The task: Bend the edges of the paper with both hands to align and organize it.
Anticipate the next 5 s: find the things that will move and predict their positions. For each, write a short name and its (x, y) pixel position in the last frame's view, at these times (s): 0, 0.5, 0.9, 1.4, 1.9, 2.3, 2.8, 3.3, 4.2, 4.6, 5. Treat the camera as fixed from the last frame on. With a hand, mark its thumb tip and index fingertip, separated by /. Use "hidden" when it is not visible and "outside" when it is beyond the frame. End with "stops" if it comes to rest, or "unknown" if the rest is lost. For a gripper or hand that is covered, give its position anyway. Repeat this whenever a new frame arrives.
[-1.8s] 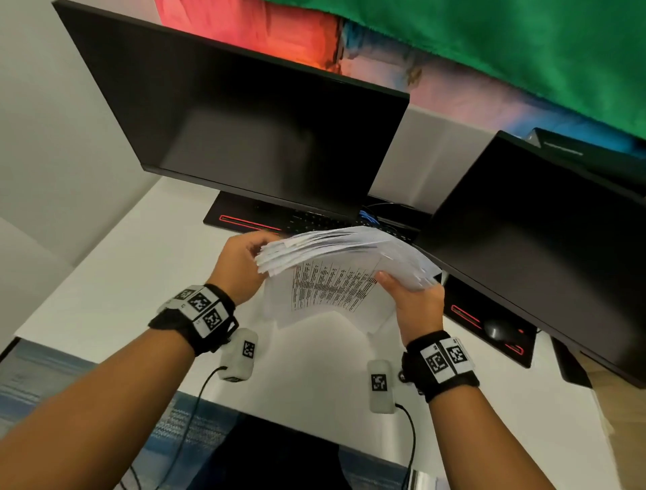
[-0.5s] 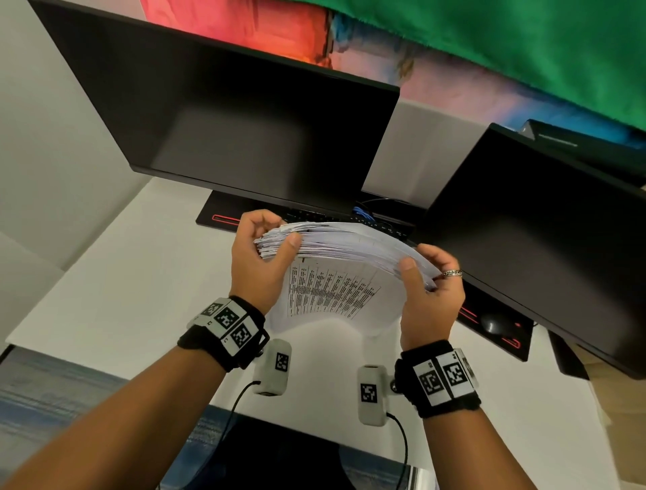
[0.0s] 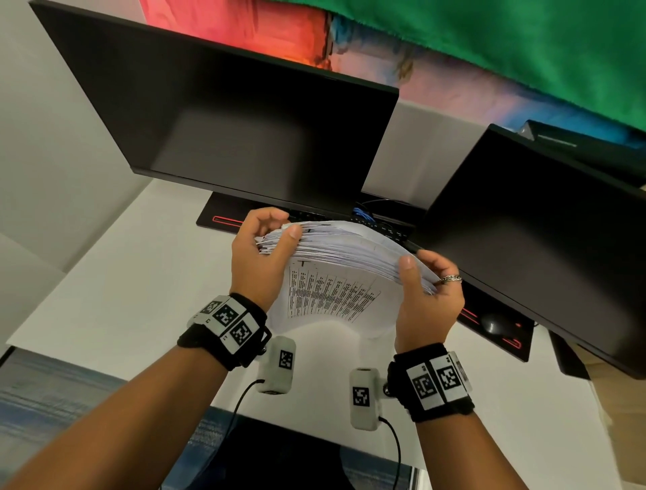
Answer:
stack of printed white paper: (340, 276) (341, 274) (341, 275) (341, 277) (345, 277) (345, 291) (348, 280) (353, 270) (351, 270) (358, 271) (353, 278)
left hand: (293, 225)/(286, 218) (299, 216)/(304, 216) (280, 212)/(290, 208) (296, 213)/(291, 205) (305, 268)/(304, 240) (311, 269)/(306, 254) (315, 257)/(292, 235) (312, 222)/(311, 219) (322, 234)/(303, 198) (320, 258)/(314, 235) (318, 248)/(309, 234)
right hand: (405, 256)/(418, 253) (425, 256)/(417, 255) (412, 257)/(417, 252) (372, 286)/(403, 260) (385, 275)/(396, 261) (380, 292)/(398, 277) (389, 282)/(414, 269) (414, 264)/(421, 258) (388, 274)/(400, 263) (398, 271)/(413, 260) (401, 275)/(420, 263)

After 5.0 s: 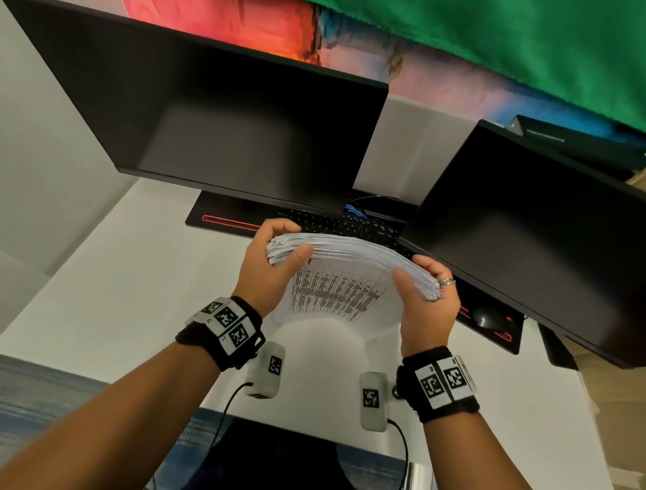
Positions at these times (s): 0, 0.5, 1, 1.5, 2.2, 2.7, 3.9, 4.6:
stack of printed white paper: (345, 277) (348, 274) (339, 252) (341, 199) (349, 249) (349, 273) (350, 274) (323, 249)
left hand: (309, 247)/(299, 233) (320, 251)/(305, 225) (317, 225)/(311, 222) (270, 235)/(274, 220) (298, 243)/(286, 226) (306, 247)/(297, 230) (295, 220)/(294, 210) (321, 217)/(301, 169)
right hand: (393, 273)/(412, 261) (383, 279)/(406, 261) (359, 222)/(381, 188) (392, 236)/(401, 223) (386, 275)/(401, 272) (387, 279)/(400, 271) (417, 262)/(418, 254) (356, 250)/(367, 241)

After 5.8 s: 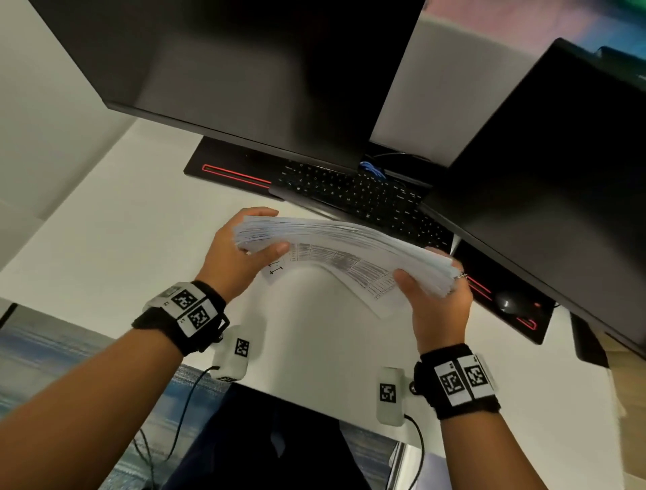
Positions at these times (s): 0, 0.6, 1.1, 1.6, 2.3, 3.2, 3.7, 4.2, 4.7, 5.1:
stack of printed white paper: (345, 258) (350, 249) (351, 247) (349, 245) (348, 249) (352, 246) (351, 257) stops
left hand: (288, 241)/(276, 217) (274, 211)/(269, 193) (269, 198)/(269, 190) (263, 196)/(270, 192) (269, 188)/(283, 190) (296, 212)/(284, 206) (292, 235)/(275, 229) (274, 209)/(271, 200) (274, 200)/(277, 195) (266, 197)/(281, 197)
right hand: (397, 275)/(424, 254) (428, 257)/(455, 241) (437, 246)/(457, 237) (441, 255)/(454, 241) (447, 244)/(450, 238) (406, 258)/(430, 247) (401, 280)/(427, 270) (432, 270)/(450, 257) (438, 288)/(464, 257) (450, 265)/(445, 258)

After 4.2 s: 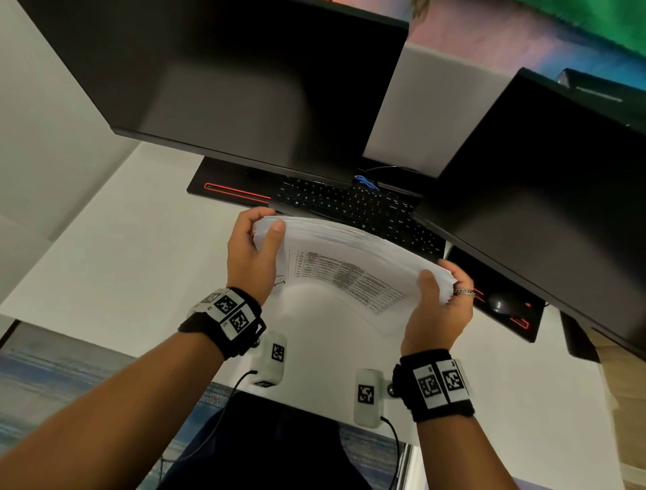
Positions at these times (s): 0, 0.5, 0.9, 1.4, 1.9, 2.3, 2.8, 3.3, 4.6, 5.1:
stack of printed white paper: (349, 266) (354, 265) (350, 265) (352, 262) (350, 261) (356, 272) (348, 276) (350, 277) (348, 281) (329, 242)
left hand: (278, 223)/(274, 214) (277, 215)/(279, 210) (270, 212)/(283, 212) (274, 206)/(288, 208) (285, 212)/(282, 201) (295, 270)/(290, 234) (283, 245)/(283, 232) (267, 233)/(281, 224) (299, 257)/(283, 258) (321, 189)/(314, 156)
right hand: (426, 274)/(442, 262) (432, 291)/(454, 261) (442, 269)/(437, 262) (444, 261)/(446, 254) (424, 270)/(455, 257) (403, 288)/(434, 267) (422, 274)/(436, 257) (447, 277)/(451, 259) (403, 287)/(428, 273) (357, 242)/(367, 229)

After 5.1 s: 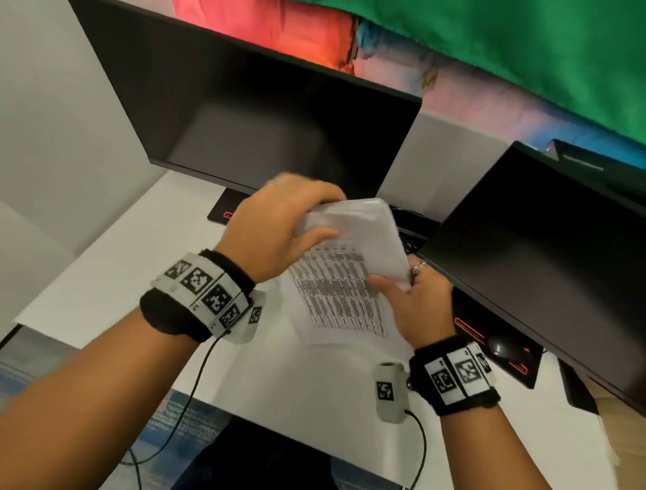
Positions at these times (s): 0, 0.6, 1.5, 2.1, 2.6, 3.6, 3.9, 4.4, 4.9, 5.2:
stack of printed white paper: (345, 276) (369, 252) (351, 291) (351, 292) (350, 292) (352, 292) (353, 273) (336, 292) (349, 297) (345, 294)
left hand: (344, 229)/(340, 201) (316, 258)/(313, 241) (298, 232)/(305, 217) (321, 270)/(302, 220) (311, 249)/(308, 233) (322, 271)/(313, 241) (334, 243)/(330, 242) (279, 267)/(270, 244) (308, 302)/(293, 287) (290, 270)/(285, 256)
right hand: (368, 278)/(379, 266) (381, 283)/(401, 274) (420, 279)/(423, 272) (390, 297)/(425, 268) (398, 287)/(424, 271) (393, 294)/(413, 284) (384, 277)/(398, 243) (394, 289)/(402, 274) (382, 322)/(396, 308) (409, 304)/(425, 292)

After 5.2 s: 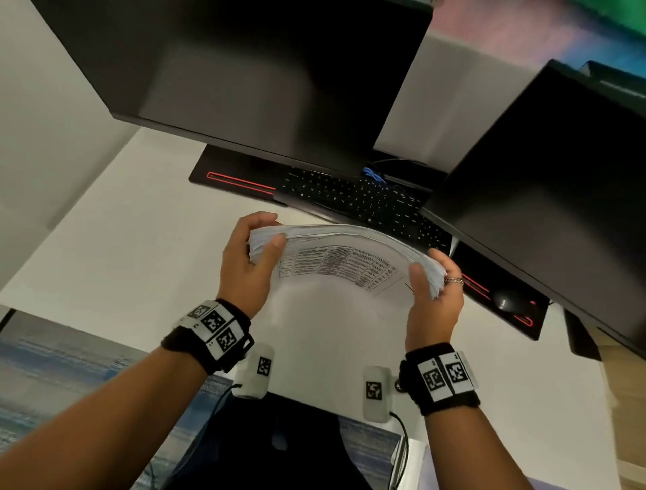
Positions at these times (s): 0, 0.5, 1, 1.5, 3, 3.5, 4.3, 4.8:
left hand: (280, 236)/(274, 220) (269, 231)/(274, 215) (276, 231)/(280, 228) (277, 226)/(270, 209) (268, 215)/(281, 216) (261, 219)/(274, 214) (293, 248)/(284, 237) (303, 267)/(288, 244)
right hand: (414, 265)/(431, 251) (425, 262)/(436, 253) (423, 260)/(436, 252) (429, 263)/(434, 255) (441, 255)/(434, 249) (445, 261)/(439, 250) (395, 270)/(421, 249) (390, 283)/(425, 253)

